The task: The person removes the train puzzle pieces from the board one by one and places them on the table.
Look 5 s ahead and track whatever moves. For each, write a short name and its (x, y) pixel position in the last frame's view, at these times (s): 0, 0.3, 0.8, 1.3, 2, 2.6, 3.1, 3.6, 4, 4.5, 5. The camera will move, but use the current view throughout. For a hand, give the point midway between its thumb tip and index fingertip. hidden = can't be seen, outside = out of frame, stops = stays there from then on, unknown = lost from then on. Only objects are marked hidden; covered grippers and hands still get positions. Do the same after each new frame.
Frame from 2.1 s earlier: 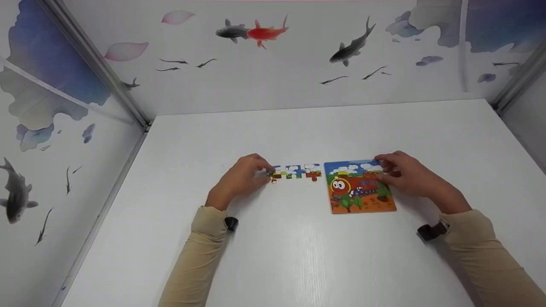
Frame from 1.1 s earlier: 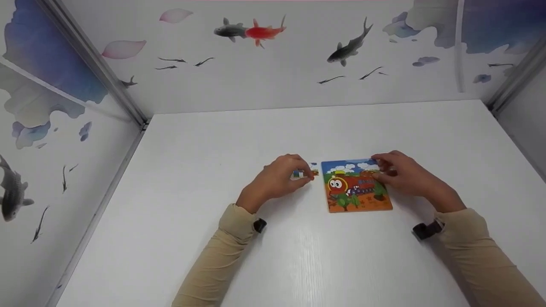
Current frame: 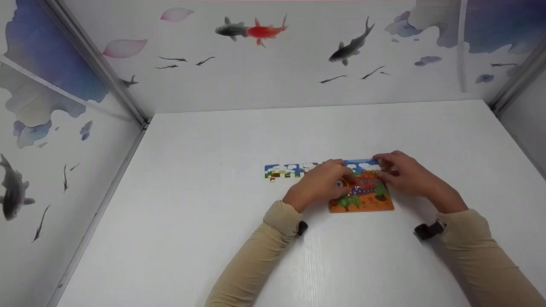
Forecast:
left hand: (356, 187) (365, 186) (373, 183) (371, 182) (371, 181) (371, 182) (373, 182) (370, 180) stops

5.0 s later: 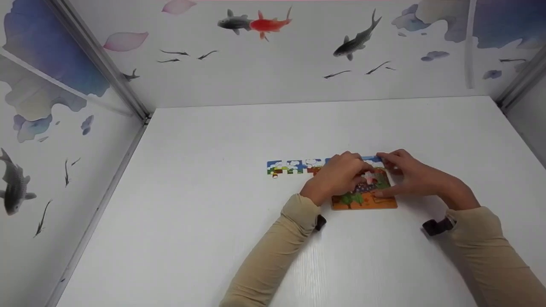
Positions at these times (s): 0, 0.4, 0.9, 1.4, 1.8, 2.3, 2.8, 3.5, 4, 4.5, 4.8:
red and green puzzle piece with train rear: (376, 177) (368, 169) (353, 166) (333, 178) (318, 186) stops
left hand: (373, 176) (364, 167) (350, 166) (328, 180) (318, 185) (317, 184) (316, 183) (315, 184) (327, 181) (353, 183) (359, 184)

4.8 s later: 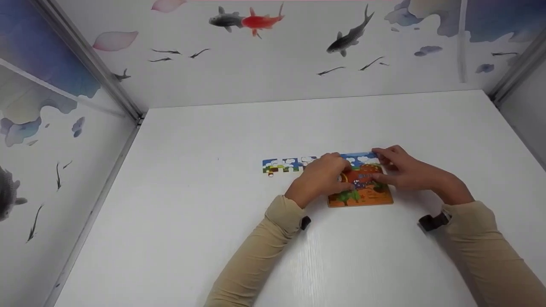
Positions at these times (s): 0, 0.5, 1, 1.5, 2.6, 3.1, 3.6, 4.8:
red puzzle piece with train body and blue wheels: (355, 178) (355, 178) (354, 177) (356, 176) (356, 171) (342, 152) (318, 156) (296, 170)
left hand: (354, 180) (356, 177) (357, 174) (359, 175) (356, 169) (344, 154) (321, 158) (297, 171)

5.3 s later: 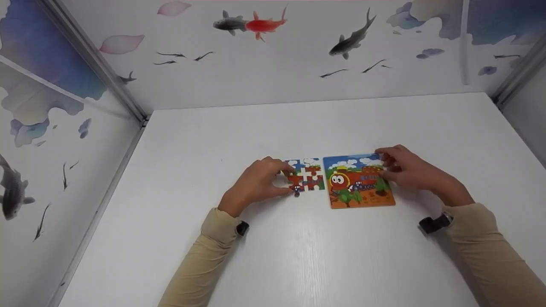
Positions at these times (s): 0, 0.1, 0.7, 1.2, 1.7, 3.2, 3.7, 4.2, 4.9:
left hand: (297, 183) (297, 184) (296, 186) (297, 186) (314, 182) (343, 181) stops

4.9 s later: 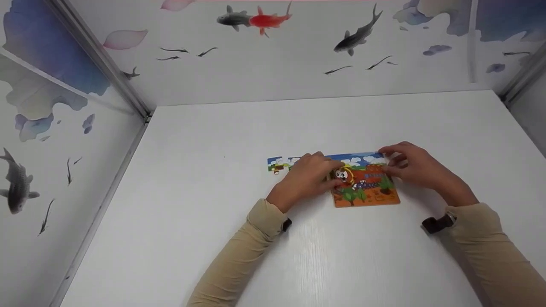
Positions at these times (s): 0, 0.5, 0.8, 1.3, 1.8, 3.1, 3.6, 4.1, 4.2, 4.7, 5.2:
puzzle piece with train face: (342, 175) (332, 162) (314, 162) (299, 169) (285, 172) (275, 181) stops
left hand: (347, 176) (332, 165) (317, 166) (303, 173) (291, 176) (277, 186) (277, 184) (306, 191) (314, 193) (336, 197) (366, 198)

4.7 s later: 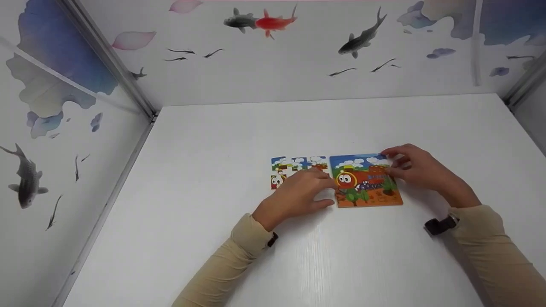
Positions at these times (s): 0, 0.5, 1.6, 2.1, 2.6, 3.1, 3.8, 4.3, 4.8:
left hand: (340, 197) (369, 198) (386, 197) (386, 196) (389, 196) (388, 194) (387, 195) (385, 198) (387, 191)

